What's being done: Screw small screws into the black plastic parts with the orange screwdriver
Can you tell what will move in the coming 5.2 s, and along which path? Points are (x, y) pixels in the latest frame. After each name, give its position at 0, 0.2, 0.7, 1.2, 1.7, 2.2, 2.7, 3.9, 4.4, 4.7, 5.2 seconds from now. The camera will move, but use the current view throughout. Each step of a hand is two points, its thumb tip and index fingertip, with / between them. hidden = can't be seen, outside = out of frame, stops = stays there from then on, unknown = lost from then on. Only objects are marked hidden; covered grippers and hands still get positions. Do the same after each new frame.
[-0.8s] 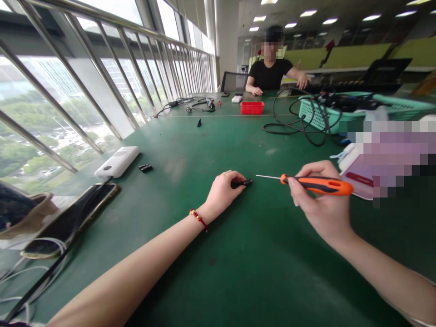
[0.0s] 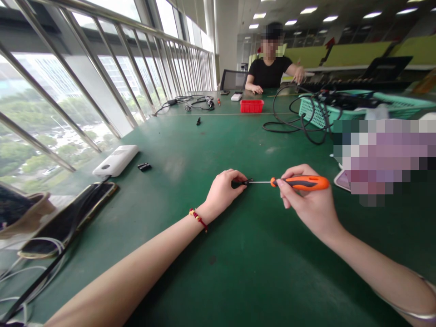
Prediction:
orange and black screwdriver: (293, 183) (292, 183) (293, 181) (294, 183) (294, 181) (294, 184) (291, 187) (290, 199) (300, 189) (300, 190) (298, 172)
small black plastic part: (240, 183) (241, 184) (242, 184) (242, 183) (243, 183) (242, 184) (242, 183) (239, 182) (205, 173) (175, 173) (250, 179)
left hand: (244, 187)/(246, 184) (244, 187)/(247, 184) (245, 186)/(249, 184) (244, 184)/(249, 183) (244, 185)/(249, 184) (244, 186)/(248, 185) (243, 186)/(247, 185) (241, 185)/(241, 181) (207, 175)/(207, 175) (176, 175)/(173, 175) (253, 181)/(257, 180)
right hand: (276, 182)/(285, 181) (276, 183)/(284, 182) (276, 177)/(284, 176) (279, 177)/(289, 170) (282, 182)/(294, 170) (284, 186)/(294, 174) (283, 190)/(294, 171) (285, 196)/(280, 201) (299, 184)/(294, 190) (298, 185)/(293, 191) (294, 173)/(287, 171)

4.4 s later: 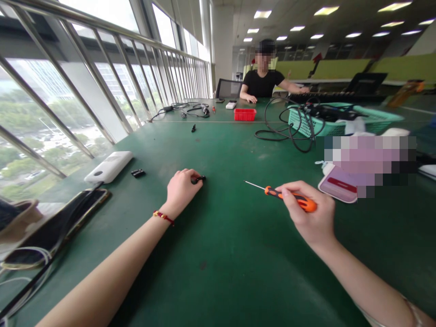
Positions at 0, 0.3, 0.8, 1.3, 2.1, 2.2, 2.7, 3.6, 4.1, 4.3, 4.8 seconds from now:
orange and black screwdriver: (283, 195) (283, 196) (283, 179) (271, 187) (269, 189) (270, 189) (269, 189) (274, 186) stops
small black plastic part: (198, 180) (169, 180) (241, 185) (240, 186) (242, 188) (241, 189) (241, 189) (239, 187) (169, 181) stops
left hand: (200, 182)/(200, 181) (170, 182)/(167, 182) (244, 187)/(248, 186) (244, 186)/(245, 185) (246, 189)/(246, 188) (245, 191)/(246, 191) (244, 192)/(245, 192) (245, 190)/(242, 186) (180, 180)/(172, 182) (170, 180)/(161, 184) (167, 178)/(163, 180)
right hand: (283, 191)/(279, 196) (281, 192)/(277, 198) (280, 181)/(274, 179) (268, 192)/(264, 185) (266, 195)/(262, 188) (267, 195)/(262, 188) (267, 195)/(262, 187) (271, 190)/(266, 184) (270, 193)/(266, 188) stops

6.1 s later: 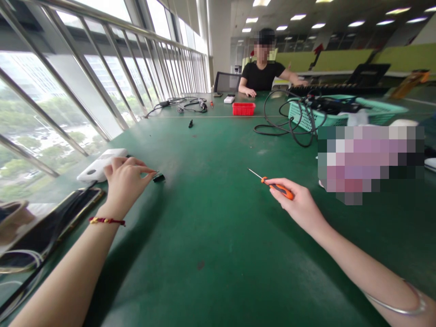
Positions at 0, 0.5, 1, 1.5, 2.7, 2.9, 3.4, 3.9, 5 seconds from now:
orange and black screwdriver: (273, 184) (273, 184) (274, 186) (272, 189) (254, 182) (255, 181) (254, 182) (278, 165) (286, 175)
small black plastic part: (159, 178) (159, 178) (232, 190) (238, 187) stops
left hand: (155, 171)/(153, 174) (157, 175)/(155, 176) (230, 191)/(232, 190) (239, 191)/(244, 185) (239, 190)/(242, 188) (239, 190)/(241, 186) (242, 191)/(241, 188) stops
right hand: (270, 190)/(266, 185) (270, 190)/(266, 186) (269, 192)/(266, 186) (266, 195)/(263, 190) (247, 187)/(247, 188) (246, 188)/(245, 186) (246, 188)/(244, 189) (269, 167)/(276, 164) (280, 167)/(286, 176)

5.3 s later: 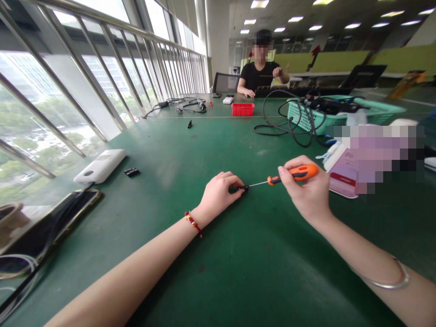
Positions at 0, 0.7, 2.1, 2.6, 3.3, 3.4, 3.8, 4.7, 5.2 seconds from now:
orange and black screwdriver: (285, 177) (268, 158) (269, 162) (270, 161) (264, 157) stops
right hand: (278, 169)/(285, 177) (257, 149)/(266, 152) (254, 152)/(266, 156) (254, 154)/(264, 157) (252, 160)/(258, 146) (252, 156)/(260, 147) (252, 159)/(258, 148) stops

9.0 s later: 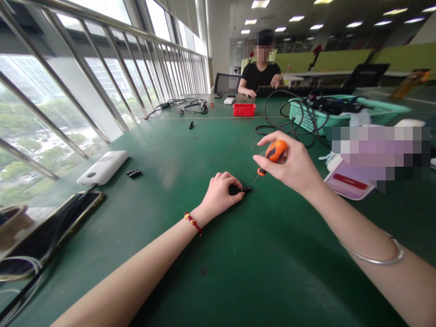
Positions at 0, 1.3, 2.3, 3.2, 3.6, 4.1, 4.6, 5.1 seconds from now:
orange and black screwdriver: (269, 161) (272, 163) (269, 159) (264, 162) (264, 161) (264, 162) (249, 157) (256, 157)
right hand: (255, 161)/(260, 151) (258, 159)/(261, 152) (262, 161)/(265, 159) (257, 164)/(262, 164) (258, 163)/(262, 164) (252, 161)/(262, 165) (247, 167)/(249, 158) (246, 152)/(252, 145)

